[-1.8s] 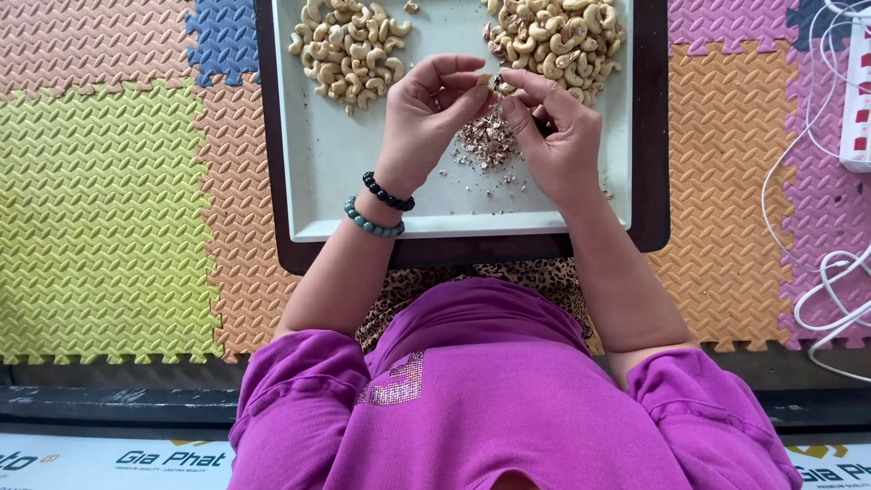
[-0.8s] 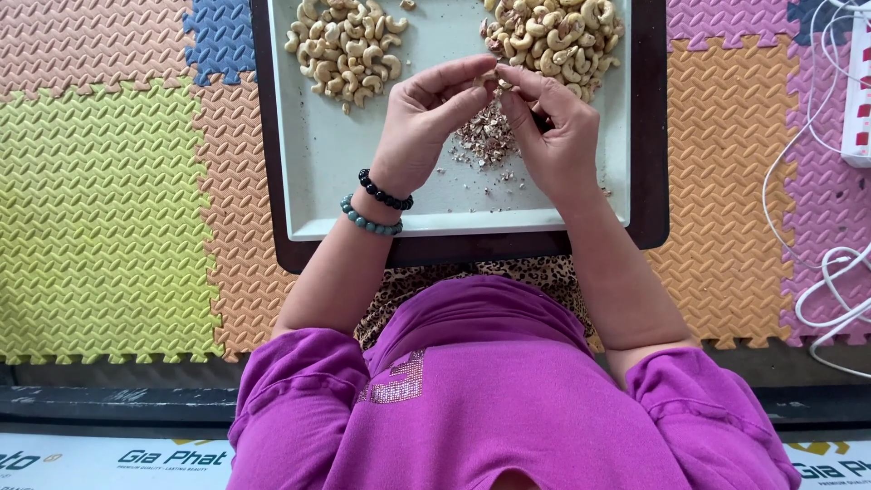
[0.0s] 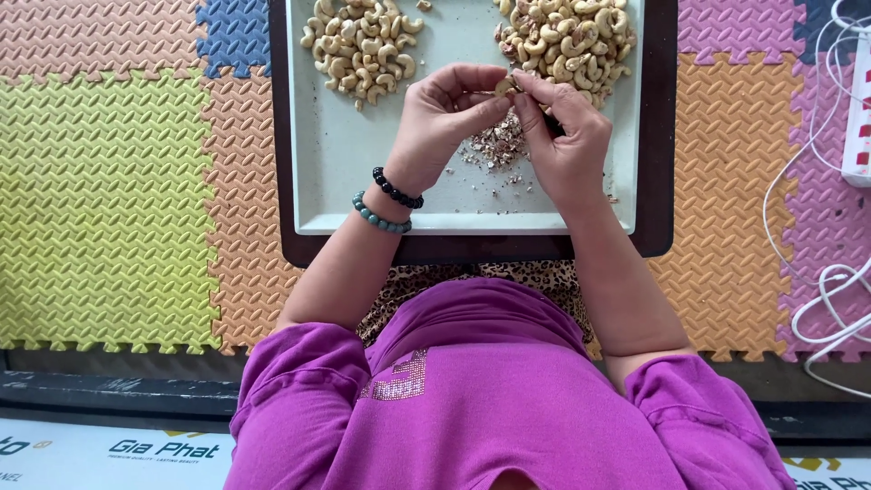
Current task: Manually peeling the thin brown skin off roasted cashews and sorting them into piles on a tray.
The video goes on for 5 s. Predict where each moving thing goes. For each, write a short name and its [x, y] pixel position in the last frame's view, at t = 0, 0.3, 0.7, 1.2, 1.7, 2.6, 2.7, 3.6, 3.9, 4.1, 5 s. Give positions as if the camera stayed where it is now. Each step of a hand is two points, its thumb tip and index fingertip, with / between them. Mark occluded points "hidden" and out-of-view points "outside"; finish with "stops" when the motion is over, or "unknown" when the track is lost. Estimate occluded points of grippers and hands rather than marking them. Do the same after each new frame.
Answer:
cashew nut: hidden hidden hidden [484, 29] [496, 79] [495, 91] [489, 88] [491, 81] [491, 81] [494, 76] [494, 84]
left hand: [501, 109]/[500, 74] [499, 112]/[499, 83] [412, 22]/outside [478, 15]/[477, 1] [489, 106]/[496, 58] [489, 97]/[501, 83] [490, 104]/[499, 81] [482, 88]/[493, 68] [488, 101]/[495, 66] [484, 94]/[493, 63] [485, 97]/[496, 72]
right hand: [516, 100]/[518, 75] [515, 100]/[516, 79] [504, 103]/[501, 84] [511, 98]/[514, 80] [506, 102]/[510, 69] [503, 100]/[501, 80] stops

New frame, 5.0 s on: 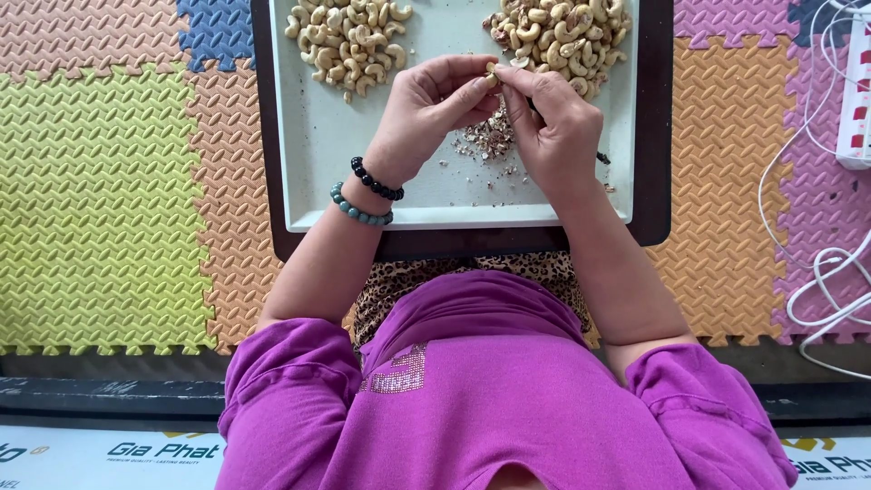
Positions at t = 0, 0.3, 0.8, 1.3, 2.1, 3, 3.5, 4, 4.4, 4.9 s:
small black peeling knife: [538, 114] [547, 110] [542, 109] [576, 104] [564, 104] [536, 119] [538, 118] [538, 119] [537, 119] [545, 115]
cashew nut: [491, 73] [493, 73] [493, 70] [404, 34] hidden hidden hidden hidden hidden hidden
cashew nut: hidden hidden hidden hidden [488, 29] [484, 67] [486, 71] [491, 73] [489, 73] [488, 62]
left hand: [483, 88]/[493, 62] [480, 82]/[493, 49] [479, 79]/[495, 56] [405, 37]/[407, 15] [482, 42]/[491, 18] [478, 82]/[489, 50] [483, 85]/[491, 60] [485, 89]/[494, 60] [489, 94]/[492, 63] [486, 87]/[480, 54]
right hand: [505, 87]/[502, 67] [514, 82]/[511, 60] [511, 86]/[508, 62] [546, 67]/[549, 45] [531, 69]/[541, 38] [501, 99]/[497, 71] [499, 97]/[498, 74] [499, 99]/[505, 66] [495, 101]/[498, 76] [502, 95]/[510, 54]

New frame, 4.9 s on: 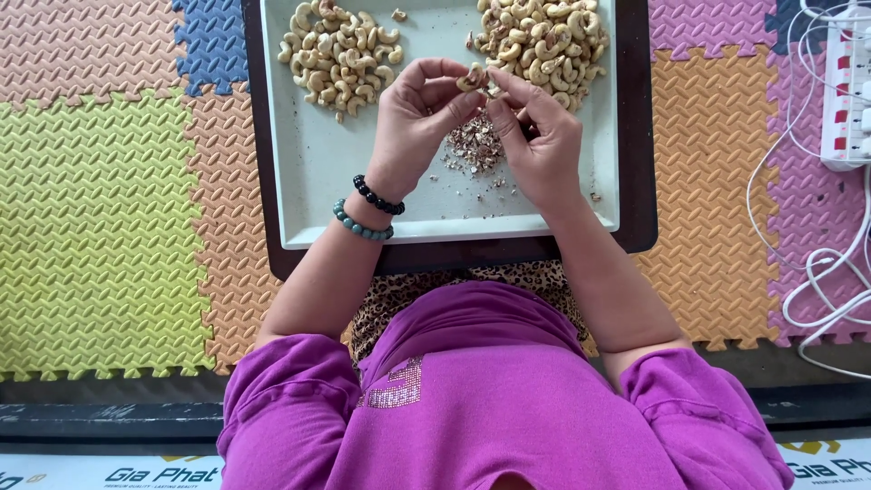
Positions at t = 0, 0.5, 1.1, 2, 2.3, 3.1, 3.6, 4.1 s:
left hand: [471, 103]/[465, 72] [475, 106]/[467, 50] [476, 108]/[476, 65] [472, 104]/[467, 64] [472, 103]/[463, 69] [472, 105]/[474, 64] stops

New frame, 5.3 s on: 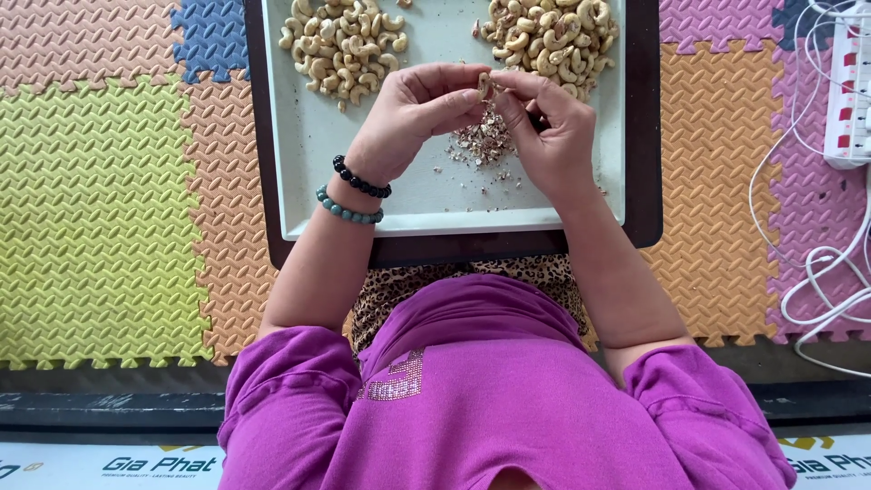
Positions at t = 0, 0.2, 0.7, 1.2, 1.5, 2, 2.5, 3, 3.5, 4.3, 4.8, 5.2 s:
left hand: [470, 100]/[482, 73] [468, 96]/[482, 70] [468, 99]/[479, 88] [465, 92]/[480, 80] [469, 94]/[482, 79] [471, 92]/[483, 79] [485, 106]/[479, 64] [482, 104]/[481, 65] [486, 105]/[484, 73] stops

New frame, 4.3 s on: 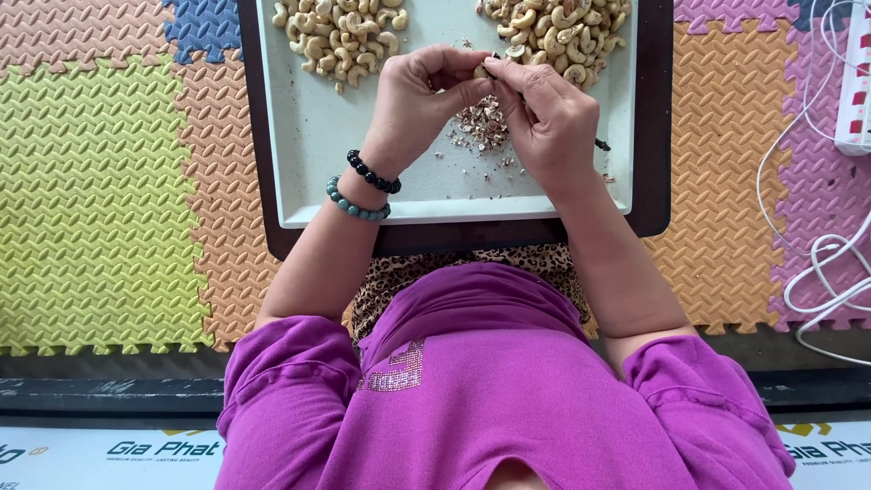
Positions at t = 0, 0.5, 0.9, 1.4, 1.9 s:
cashew nut: [482, 71] [484, 63] [490, 66] [492, 53] [492, 54]
left hand: [488, 91]/[486, 60] [487, 85]/[486, 54] [493, 88]/[490, 57] [486, 73]/[488, 54] [486, 75]/[488, 59]
right hand: [494, 81]/[491, 61] [500, 79]/[500, 52] [499, 72]/[502, 51] [501, 69]/[503, 47] [501, 68]/[501, 43]

